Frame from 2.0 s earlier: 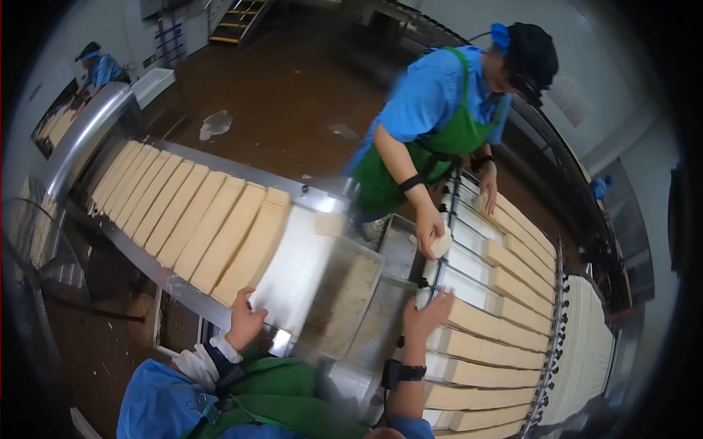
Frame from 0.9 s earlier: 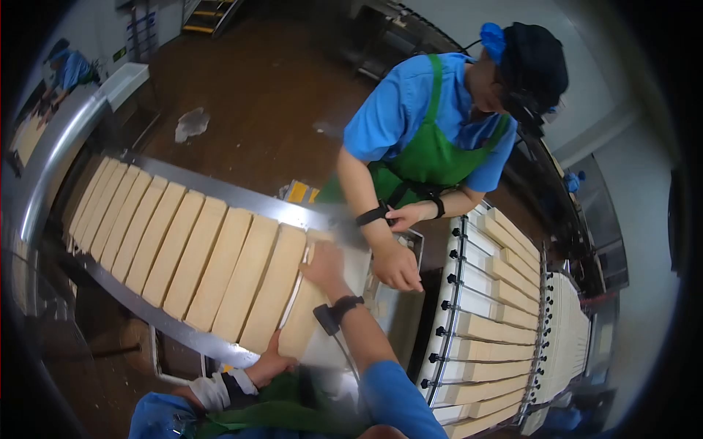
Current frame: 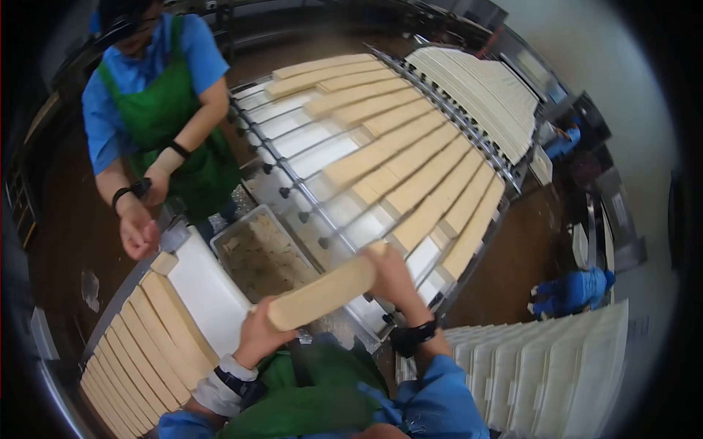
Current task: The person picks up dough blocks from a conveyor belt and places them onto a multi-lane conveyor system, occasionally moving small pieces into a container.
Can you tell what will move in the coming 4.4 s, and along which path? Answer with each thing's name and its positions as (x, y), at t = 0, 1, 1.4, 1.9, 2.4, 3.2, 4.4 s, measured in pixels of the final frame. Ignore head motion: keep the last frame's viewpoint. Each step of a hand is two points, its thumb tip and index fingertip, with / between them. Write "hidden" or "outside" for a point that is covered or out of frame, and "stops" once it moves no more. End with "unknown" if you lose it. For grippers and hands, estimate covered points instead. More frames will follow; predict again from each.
long pale dough block: (327, 290) (415, 280) (420, 271) (443, 236) (446, 236) (450, 237) hidden
long pale dough block: (161, 338) (161, 338) (161, 338) (161, 338) (161, 338) (161, 338) (202, 315)
left hand: (295, 331)/(278, 300) (389, 314)/(381, 295) (403, 291)/(390, 277) (404, 269)/(395, 249) (356, 266)/(348, 245) (288, 315)/(288, 310) (234, 364)/(212, 350)
right hand: (362, 278)/(360, 257) (421, 235)/(436, 239) (420, 248)/(430, 236) (406, 266)/(401, 260) (404, 275)/(396, 263) (407, 277)/(397, 266) (163, 296)/(152, 274)

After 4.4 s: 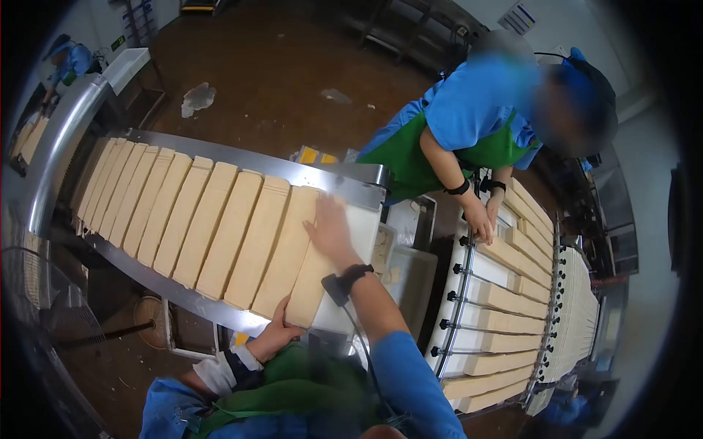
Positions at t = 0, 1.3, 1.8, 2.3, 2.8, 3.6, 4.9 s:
long pale dough block: (313, 269) (409, 300) (475, 342) (477, 342) (474, 342) (479, 340) (485, 344)
long pale dough block: (257, 241) (257, 241) (257, 241) (257, 241) (257, 241) (257, 241) (309, 268)
left hand: (303, 334)/(289, 299) (351, 322)/(342, 294) (442, 354)/(453, 324) (450, 344)/(447, 317) (438, 341)/(449, 318) (419, 329)/(425, 308) (311, 331)/(288, 305)
right hand: (307, 223)/(319, 198) (427, 298)/(433, 279) (476, 351)/(484, 333) (463, 349)/(470, 349) (443, 345)/(474, 336) (480, 319)/(498, 312) (315, 226)/(327, 201)

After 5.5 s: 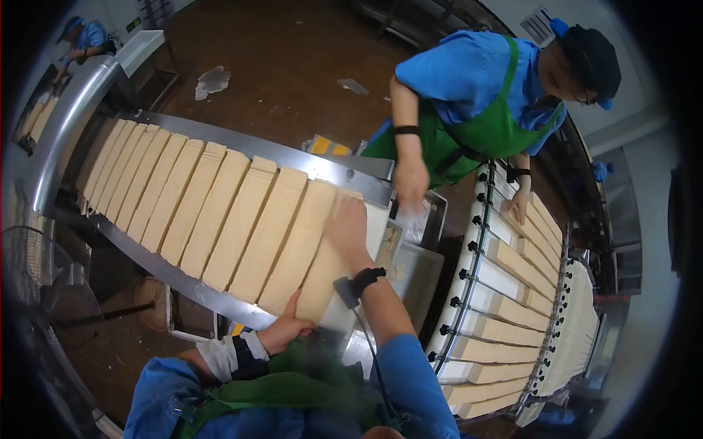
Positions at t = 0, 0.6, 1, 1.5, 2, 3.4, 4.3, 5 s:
long pale dough block: (327, 261) (378, 274) (444, 333) (449, 428) (460, 427) (459, 421) stops
long pale dough block: (269, 235) (269, 235) (269, 235) (269, 235) (269, 235) (269, 235) (306, 272) (309, 263)
left hand: (314, 326)/(298, 293) (330, 318)/(313, 281) (356, 326)/(357, 295) outside/(415, 418) (422, 427)/(428, 407) (385, 352)/(392, 324) (293, 329)/(272, 296) (301, 326)/(282, 291)
right hand: (331, 219)/(342, 206) (384, 261)/(384, 218) (440, 326)/(448, 309) (445, 425)/(456, 410) (441, 432)/(445, 428) (454, 349)/(466, 347) (312, 221)/(327, 193) (321, 216)/(338, 200)

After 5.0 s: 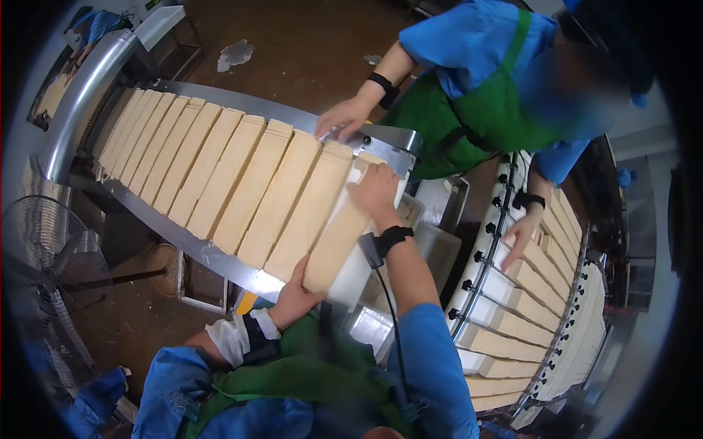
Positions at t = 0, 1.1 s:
long pale dough block: (341, 228) (463, 366)
left hand: (324, 295)/(307, 258) (429, 377)/(443, 349)
right hand: (352, 185)/(371, 170) (471, 375)/(487, 358)

